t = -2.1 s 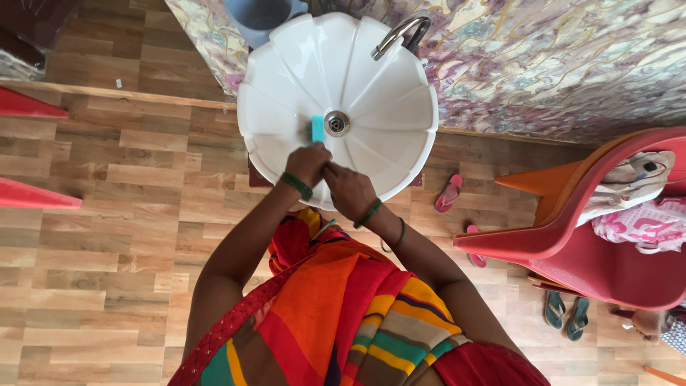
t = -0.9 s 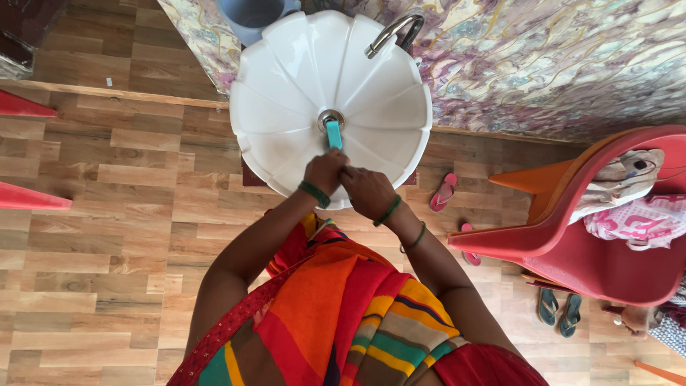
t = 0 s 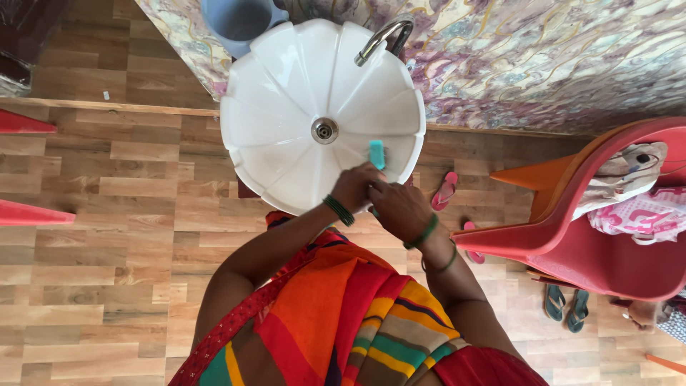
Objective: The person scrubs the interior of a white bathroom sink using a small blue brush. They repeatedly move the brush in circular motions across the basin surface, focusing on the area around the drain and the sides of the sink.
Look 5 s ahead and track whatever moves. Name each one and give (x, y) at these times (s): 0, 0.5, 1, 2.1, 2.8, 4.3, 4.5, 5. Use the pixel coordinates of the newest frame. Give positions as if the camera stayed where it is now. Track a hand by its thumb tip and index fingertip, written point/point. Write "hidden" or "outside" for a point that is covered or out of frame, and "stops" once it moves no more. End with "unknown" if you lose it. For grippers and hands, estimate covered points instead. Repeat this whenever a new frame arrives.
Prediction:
turquoise scrub brush: (377, 161) (362, 98) (358, 102) (317, 125) (297, 126) (311, 170) (309, 143) (329, 155)
left hand: (376, 185)/(381, 181) (361, 126)/(366, 119) (349, 132)/(356, 123) (323, 154)/(326, 152) (310, 153)/(311, 152) (328, 194)/(326, 192) (323, 170)/(322, 169) (331, 180)/(335, 164)
right hand: (374, 207)/(378, 198) (362, 149)/(358, 139) (348, 150)/(345, 136) (338, 181)/(326, 165) (327, 178)/(313, 161) (347, 212)/(332, 204) (334, 191)/(323, 179) (349, 195)/(335, 183)

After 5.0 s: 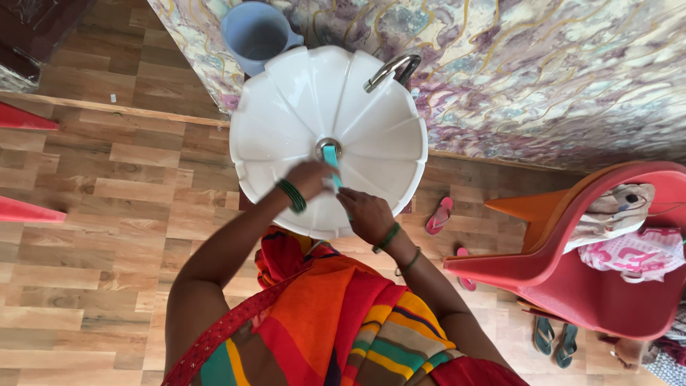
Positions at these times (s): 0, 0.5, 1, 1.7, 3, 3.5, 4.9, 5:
turquoise scrub brush: (333, 167) (331, 161) (335, 159) (356, 164) (371, 160) (346, 189) (327, 178) (311, 169)
light blue plastic mug: (257, 36) (258, 37) (209, 20) (311, 139) (323, 129) (327, 121) (268, 25) (271, 35)
left hand: (333, 192)/(338, 176) (257, 75)/(249, 61) (220, 51)/(195, 34) (310, 142)/(300, 125) (314, 140)/(315, 133) (306, 152)/(300, 131) (290, 80)/(276, 53) (314, 111)/(307, 86)
right hand: (351, 207)/(337, 194) (344, 205)/(332, 188) (351, 203)/(338, 187) (372, 197)/(364, 179) (395, 188)/(385, 171) (375, 215)/(363, 196) (361, 215)/(345, 199) (343, 203)/(324, 182)

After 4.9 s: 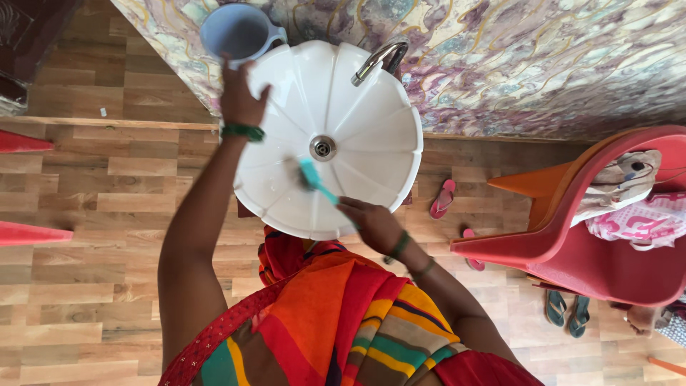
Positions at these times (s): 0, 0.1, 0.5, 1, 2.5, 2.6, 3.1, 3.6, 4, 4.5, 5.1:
turquoise scrub brush: (318, 186) (301, 178) (296, 105) (305, 176) (315, 172) (321, 185) (333, 166) (359, 145) (374, 162) (344, 142) (324, 137)
left hand: (270, 87)/(252, 61) (298, 118)/(288, 92) (291, 152)/(296, 127) (330, 194)/(332, 190) (339, 195)/(334, 188) (346, 205)/(342, 200) (344, 187)/(344, 183) (362, 170)/(365, 164) (372, 184)/(374, 183) (355, 175)/(355, 175) (341, 172)/(343, 166)
right hand: (356, 219)/(338, 205) (337, 209)/(315, 189) (317, 153)/(305, 131) (344, 210)/(330, 195) (349, 211)/(339, 198) (352, 223)/(343, 208) (327, 196)/(330, 203) (330, 182)/(338, 184) (338, 189)/(339, 191) (328, 193)/(333, 194) (316, 193)/(325, 193)

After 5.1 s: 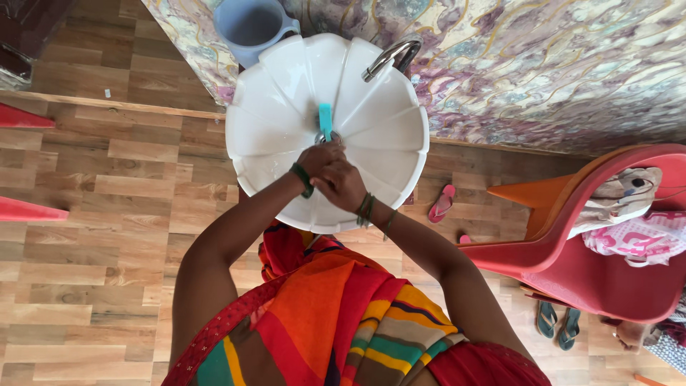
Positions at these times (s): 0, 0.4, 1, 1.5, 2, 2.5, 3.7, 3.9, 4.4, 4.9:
turquoise scrub brush: (326, 127) (331, 119) (343, 116) (364, 117) (364, 130) (356, 155) (331, 153) (328, 176) (319, 163) (309, 150)
left hand: (341, 164)/(343, 159) (348, 154)/(349, 150) (353, 152)/(355, 149) (364, 145)/(372, 143) (368, 159)/(374, 155) (362, 183)/(366, 178) (360, 180)/(362, 171) (363, 199)/(362, 195) (358, 188)/(355, 183) (349, 177)/(346, 170)
right hand: (314, 180)/(323, 181) (313, 161)/(325, 167) (313, 161)/(324, 162) (325, 152)/(331, 151) (328, 167)/(337, 163) (323, 190)/(333, 193) (334, 165)/(333, 175) (337, 190)/(335, 201) (337, 176)/(333, 186) (333, 162)/(329, 174)

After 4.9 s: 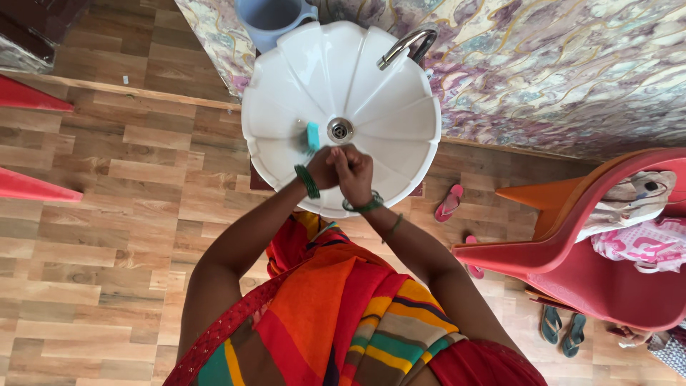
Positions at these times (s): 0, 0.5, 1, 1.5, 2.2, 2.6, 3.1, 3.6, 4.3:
turquoise scrub brush: (313, 142) (312, 141) (305, 120) (295, 118) (311, 150) (319, 170) (324, 173) (322, 165) (332, 179)
left hand: (352, 170)/(349, 163) (347, 173)/(346, 165) (340, 160)/(336, 156) (336, 157)/(332, 150) (344, 175)/(341, 171) (349, 197)/(348, 193) (356, 200)/(354, 195) (354, 191)/(354, 188) (356, 203)/(355, 200)
right hand: (336, 153)/(331, 166) (326, 158)/(325, 169) (316, 145)/(315, 154) (321, 139)/(319, 154) (326, 161)/(324, 172) (328, 183)/(329, 194) (335, 187)/(335, 198) (335, 176)/(334, 186) (338, 193)/(339, 204)

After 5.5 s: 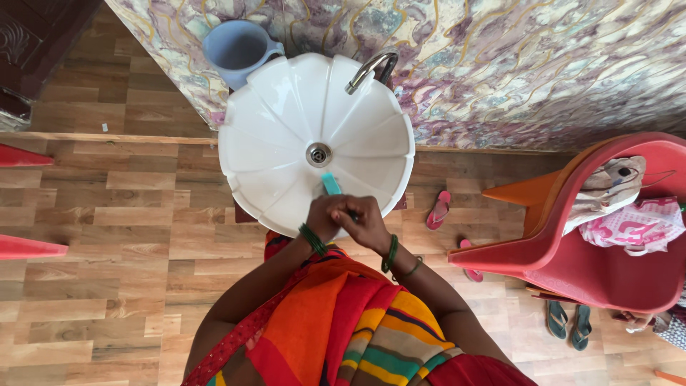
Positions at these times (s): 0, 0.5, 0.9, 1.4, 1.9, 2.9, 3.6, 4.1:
turquoise scrub brush: (333, 190) (353, 173) (348, 135) (351, 132) (365, 165) (344, 166) (324, 183) (319, 168)
left hand: (350, 208)/(353, 206) (355, 196)/(359, 190) (360, 169)/(360, 167) (356, 166)/(359, 167) (368, 190)/(371, 194) (357, 192)/(355, 191) (342, 205)/(340, 208) (337, 189)/(336, 192)
right hand: (335, 213)/(336, 214) (325, 205)/(333, 207) (329, 183)/(335, 182) (325, 186)/(334, 184) (332, 208)/(343, 212) (325, 195)/(332, 199) (322, 208)/(326, 215) (321, 199)/(323, 195)

